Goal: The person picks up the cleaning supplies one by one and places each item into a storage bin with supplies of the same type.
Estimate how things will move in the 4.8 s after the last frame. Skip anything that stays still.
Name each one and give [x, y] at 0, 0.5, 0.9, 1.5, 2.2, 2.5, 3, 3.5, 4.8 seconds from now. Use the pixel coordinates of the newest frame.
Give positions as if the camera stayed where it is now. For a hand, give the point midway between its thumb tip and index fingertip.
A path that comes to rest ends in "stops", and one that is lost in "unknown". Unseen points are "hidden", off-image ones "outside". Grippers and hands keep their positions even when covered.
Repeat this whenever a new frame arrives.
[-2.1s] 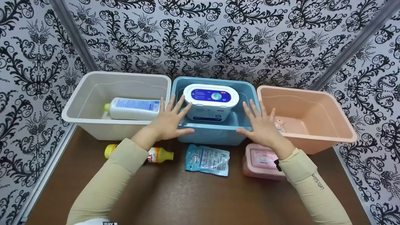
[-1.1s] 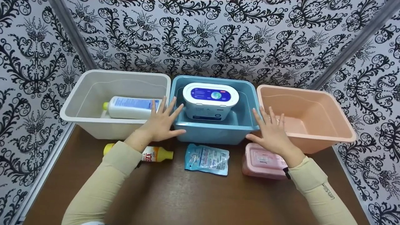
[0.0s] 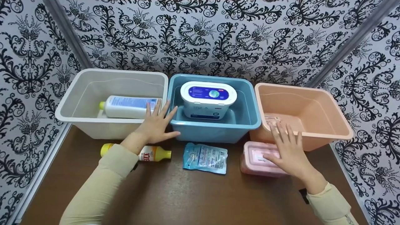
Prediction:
right hand: [268, 142] [274, 157] [276, 160] [272, 162] [274, 162] [273, 163] [273, 163] [274, 163] [266, 160]

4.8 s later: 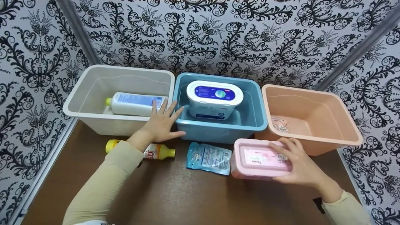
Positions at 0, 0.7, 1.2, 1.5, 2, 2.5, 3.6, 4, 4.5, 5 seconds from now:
pink plastic lidded box: [263, 159] [262, 150] [261, 139] [259, 127] [255, 109] [243, 101] [225, 103] [220, 104] [219, 106] [218, 107]
right hand: [272, 163] [273, 153] [273, 142] [272, 130] [268, 112] [255, 103] [234, 102] [230, 105] [228, 108] [226, 109]

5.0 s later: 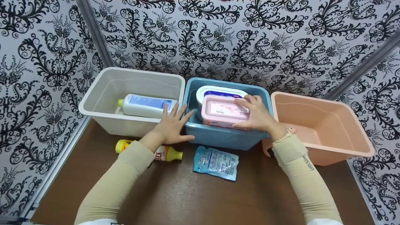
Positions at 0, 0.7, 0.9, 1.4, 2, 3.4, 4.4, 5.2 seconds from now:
right hand: [235, 114] [234, 117] [233, 118] [232, 119] [230, 120] [233, 118] [243, 124] [259, 129]

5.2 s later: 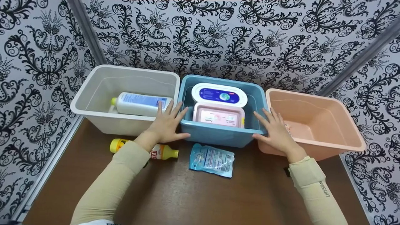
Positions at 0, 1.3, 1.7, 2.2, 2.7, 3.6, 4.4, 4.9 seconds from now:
left hand: [191, 122] [190, 122] [195, 132] [198, 141] [206, 155] [210, 160] [206, 163] [205, 163]
right hand: [254, 126] [271, 137] stops

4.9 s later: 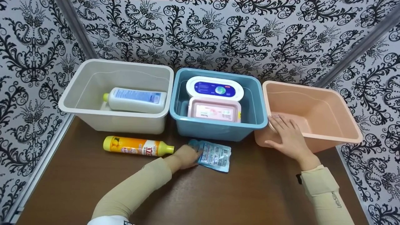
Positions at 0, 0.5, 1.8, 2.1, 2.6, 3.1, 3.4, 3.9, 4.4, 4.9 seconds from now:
light blue refill pouch: [210, 155] [211, 154] [213, 148] [215, 149] [218, 148] [221, 147] [224, 143] [231, 136] [234, 129] [236, 128]
left hand: [202, 158] [201, 157] [207, 147] [208, 147] [212, 144] [213, 143] unknown
right hand: [268, 131] [268, 131] [268, 131] [268, 131] [269, 131] [269, 132] [270, 133] [271, 133] [272, 133] [288, 134]

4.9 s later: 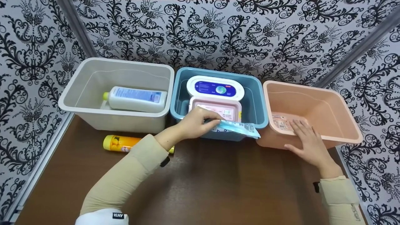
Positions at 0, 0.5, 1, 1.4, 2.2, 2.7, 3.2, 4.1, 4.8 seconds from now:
light blue refill pouch: [238, 128] [241, 124] [254, 116] [268, 111] [289, 105] [299, 102] [308, 100] [307, 98] [302, 97]
left hand: [224, 123] [227, 119] [242, 110] [255, 105] [278, 98] [289, 95] [300, 95] [297, 94] [292, 95]
right hand: [289, 134] [300, 137] [300, 137] [300, 137] [300, 138] [303, 139] [306, 141] unknown

